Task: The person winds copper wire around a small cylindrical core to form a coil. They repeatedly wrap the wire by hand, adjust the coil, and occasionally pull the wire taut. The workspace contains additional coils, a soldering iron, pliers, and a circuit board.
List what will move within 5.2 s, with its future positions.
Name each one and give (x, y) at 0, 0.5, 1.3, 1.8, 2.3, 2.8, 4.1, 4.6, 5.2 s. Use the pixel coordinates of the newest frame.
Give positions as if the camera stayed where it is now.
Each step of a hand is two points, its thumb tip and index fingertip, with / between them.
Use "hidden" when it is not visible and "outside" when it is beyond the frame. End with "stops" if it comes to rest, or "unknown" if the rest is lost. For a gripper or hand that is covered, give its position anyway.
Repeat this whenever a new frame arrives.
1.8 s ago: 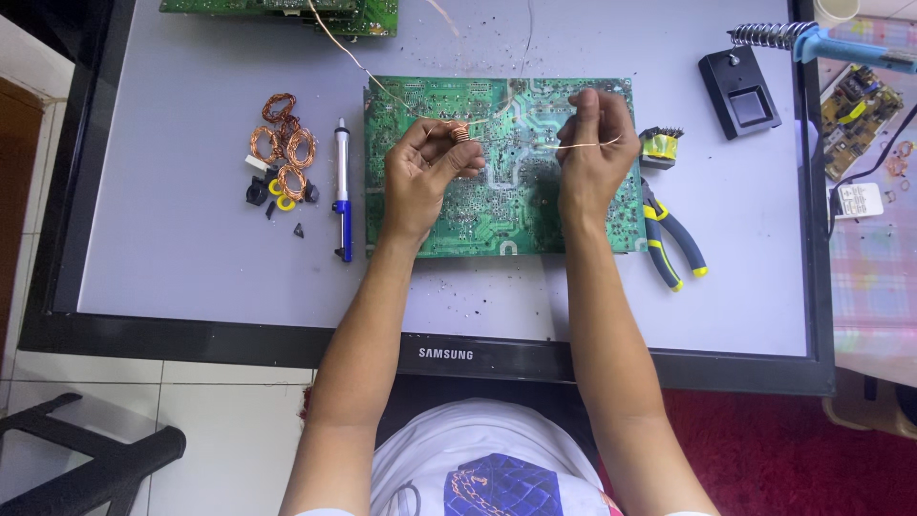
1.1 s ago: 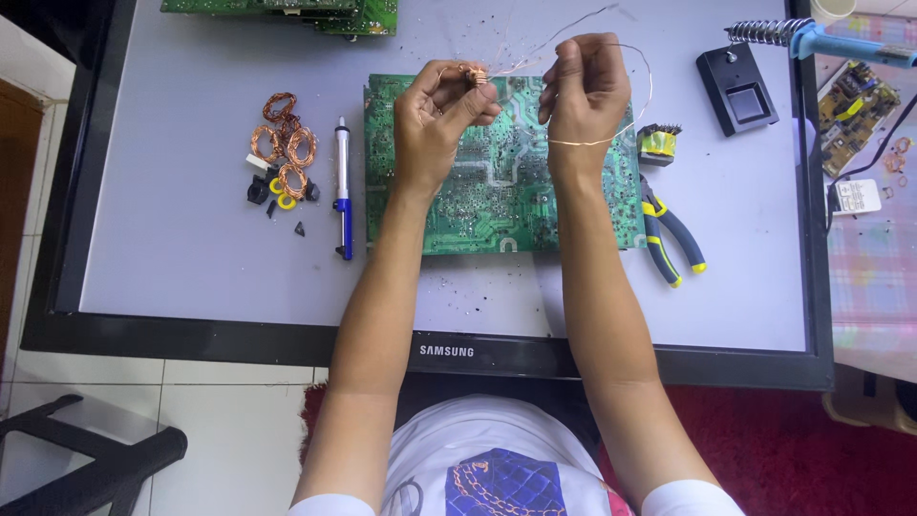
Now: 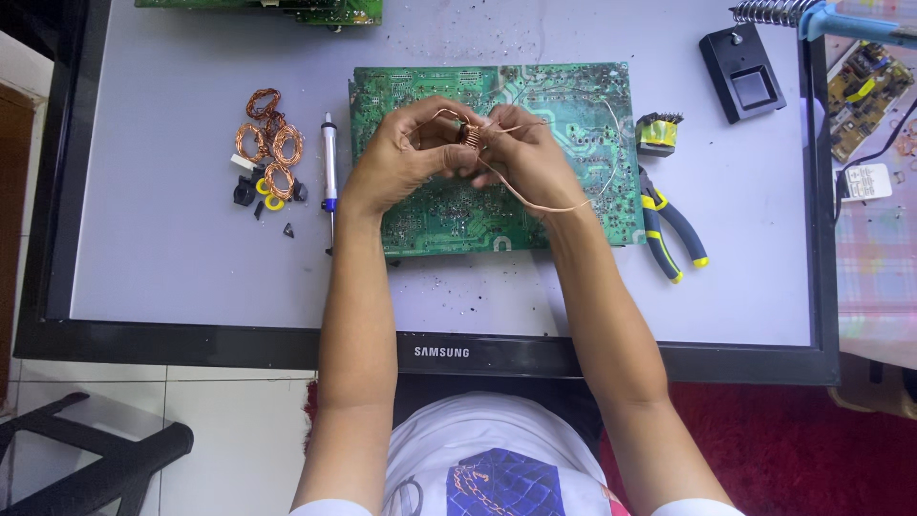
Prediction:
small core wound with copper wire: (470, 135) (458, 137) (501, 135) (511, 134) (493, 141) (491, 142) (508, 126) (497, 137) (497, 137)
left hand: (480, 157)/(482, 127) (467, 114)/(467, 106) (321, 65)/(334, 79) (287, 59)/(277, 32) (408, 101)/(431, 116) (371, 123)/(371, 76) (422, 154)/(427, 150) (433, 148)/(448, 121) (480, 155)/(473, 101)
right hand: (477, 125)/(485, 131) (468, 132)/(469, 116) (500, 113)/(501, 125) (511, 108)/(505, 125) (500, 114)/(497, 130) (493, 117)/(492, 131) (529, 97)/(514, 112) (516, 103)/(486, 112) (519, 104)/(487, 97)

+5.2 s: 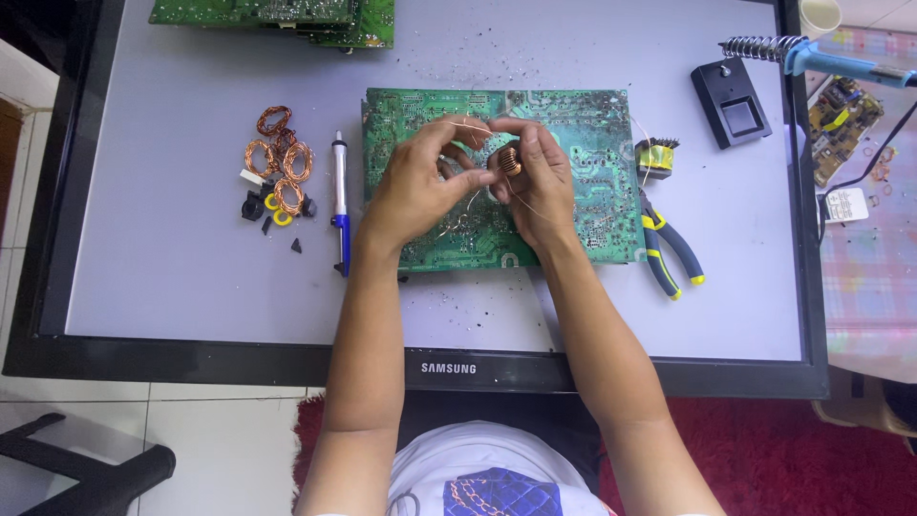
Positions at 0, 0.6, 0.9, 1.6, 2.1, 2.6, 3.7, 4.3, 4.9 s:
small core wound with copper wire: (509, 161) (476, 157) (486, 173) (481, 175) (461, 176) (470, 184) (468, 151) (464, 140) (461, 162)
left hand: (494, 178)/(489, 127) (484, 157)/(488, 145) (493, 159)/(494, 142) (491, 148)/(497, 152) (470, 142)/(476, 164) (477, 155)/(484, 168) (485, 159)/(478, 122) (474, 156)/(466, 118) (473, 162)/(476, 133)
right hand: (530, 130)/(498, 123) (565, 114)/(534, 113) (565, 114)/(532, 122) (529, 124)/(521, 129) (560, 126)/(554, 129) (563, 129)/(556, 131) (553, 116)/(541, 115) (487, 145)/(492, 130) (474, 153)/(473, 156)

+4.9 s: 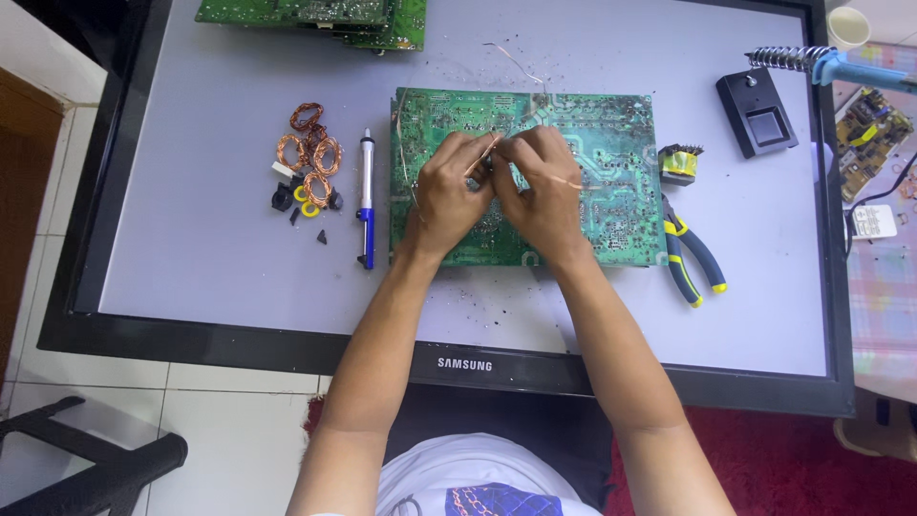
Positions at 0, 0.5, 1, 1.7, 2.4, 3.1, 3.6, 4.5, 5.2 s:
small core wound with copper wire: (484, 162) (483, 153) (486, 152) (479, 137) (493, 141) (505, 154) (503, 151) (464, 129) (506, 154)
left hand: (495, 163)/(500, 133) (494, 161)/(492, 128) (495, 162)/(495, 127) (486, 155)/(484, 116) (503, 152)/(497, 123) (517, 165)/(509, 139) (516, 157)/(508, 140) (477, 142)/(470, 121) (518, 168)/(508, 136)
right hand: (498, 153)/(496, 155) (507, 142)/(508, 144) (504, 144)/(505, 144) (493, 149)/(496, 131) (503, 153)/(504, 135) (521, 137)/(509, 163) (523, 135)/(512, 171) (573, 118)/(550, 147) (520, 147)/(516, 140)

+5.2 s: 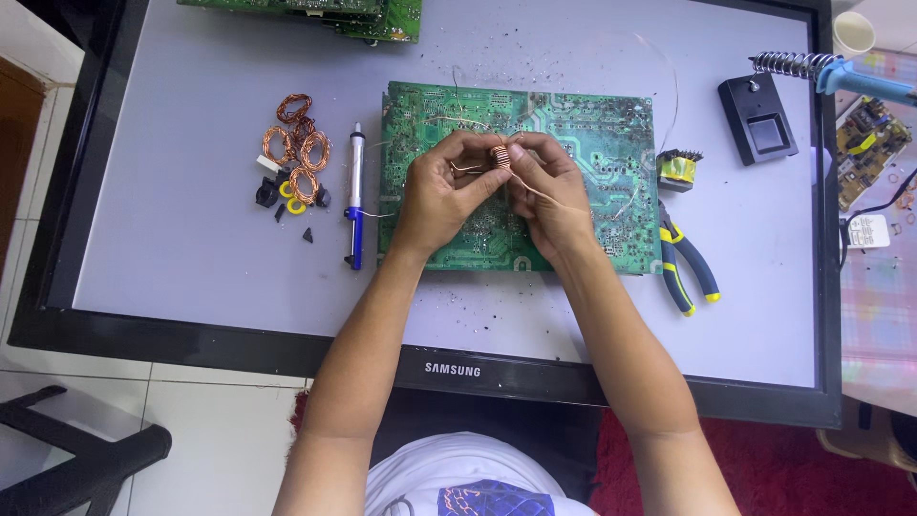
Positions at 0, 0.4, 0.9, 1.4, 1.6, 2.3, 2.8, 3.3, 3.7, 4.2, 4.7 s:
small core wound with copper wire: (500, 156) (489, 150) (480, 145) (476, 141) (480, 146) (484, 172) (469, 136) (489, 144) (494, 155) (490, 150) (484, 148)
left hand: (512, 173)/(502, 139) (502, 171)/(495, 136) (494, 159)/(480, 131) (489, 155)/(477, 128) (492, 158)/(482, 127) (502, 174)/(506, 145) (484, 150)/(470, 121) (503, 159)/(492, 133) (508, 167)/(491, 140) (503, 163)/(490, 138) (501, 162)/(488, 139)
right hand: (514, 150)/(511, 142) (593, 122)/(604, 122) (525, 142)/(515, 120) (502, 158)/(496, 145) (525, 142)/(513, 132) (499, 163)/(499, 162) (510, 159)/(503, 160) (504, 157)/(505, 147) (541, 143)/(545, 148) (572, 130)/(571, 150) (584, 120)/(584, 146)

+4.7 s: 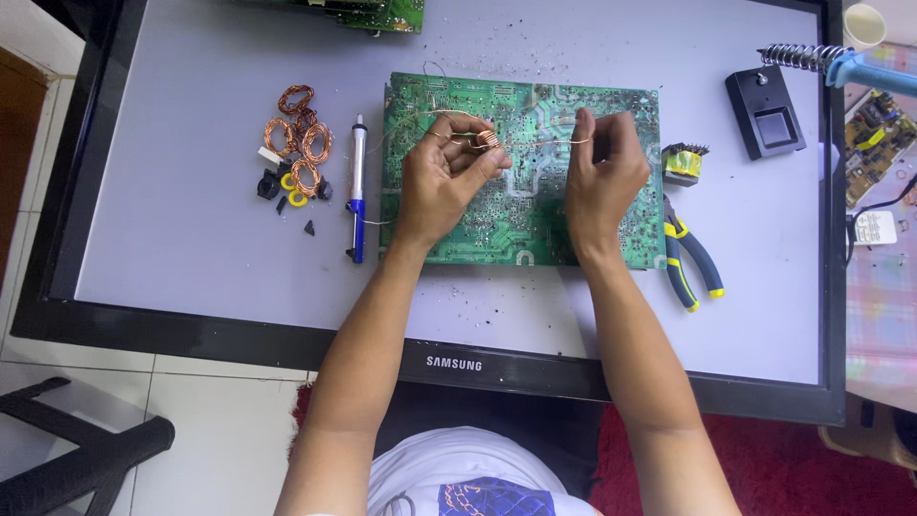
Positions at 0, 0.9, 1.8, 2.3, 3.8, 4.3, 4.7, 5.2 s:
small core wound with copper wire: (486, 139) (488, 140) (488, 136) (496, 143) (507, 155) (509, 161) (504, 159) (494, 144)
left hand: (503, 153)/(490, 130) (504, 149)/(496, 130) (500, 143)/(490, 126) (509, 157)/(494, 135) (496, 148)/(514, 128) (492, 156)/(520, 131) (507, 179)/(519, 144) (507, 162)/(503, 128)
right hand: (588, 111)/(587, 138) (516, 134)/(504, 142) (536, 122)/(522, 106) (513, 151)/(510, 125) (534, 128)/(531, 139) (555, 125)/(551, 133) (574, 121)/(572, 127) (584, 105)/(533, 120)

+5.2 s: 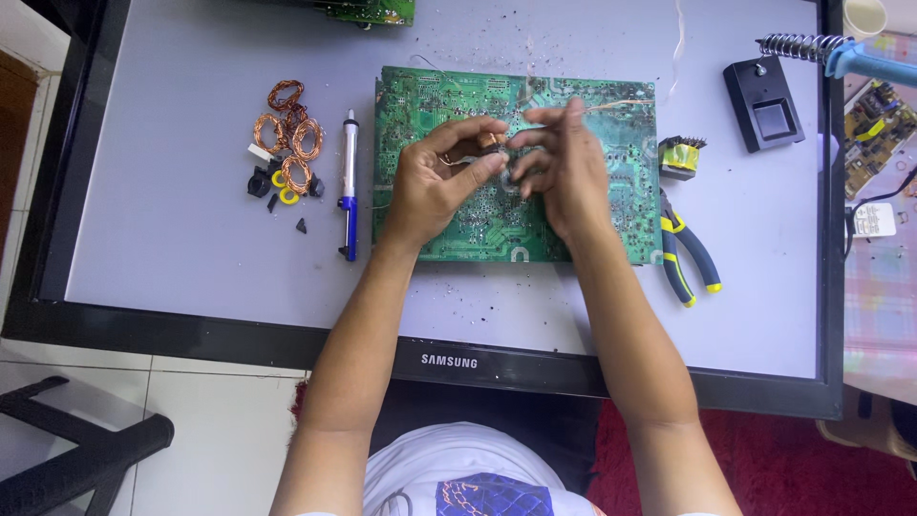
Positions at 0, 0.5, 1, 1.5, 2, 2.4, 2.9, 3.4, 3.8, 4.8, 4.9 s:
small core wound with copper wire: (489, 140) (485, 139) (495, 152) (481, 145) (483, 162) (486, 149) (482, 147) (481, 152) (479, 148) (477, 139) (475, 138)
left hand: (502, 158)/(497, 124) (494, 156)/(495, 120) (510, 166)/(509, 128) (494, 158)/(491, 118) (500, 159)/(504, 126) (495, 161)/(493, 123) (490, 160)/(492, 122) (496, 158)/(498, 122) (490, 155)/(491, 120) (486, 147)/(484, 113) (487, 144)/(482, 108)
right hand: (579, 100)/(528, 116) (552, 113)/(552, 111) (546, 119)/(545, 114) (522, 135)/(528, 124) (493, 152)/(502, 153) (485, 163)/(501, 135) (493, 158)/(490, 158) (492, 157)/(490, 158) (503, 149)/(500, 151) (503, 150)/(524, 124) (520, 144)/(534, 132)

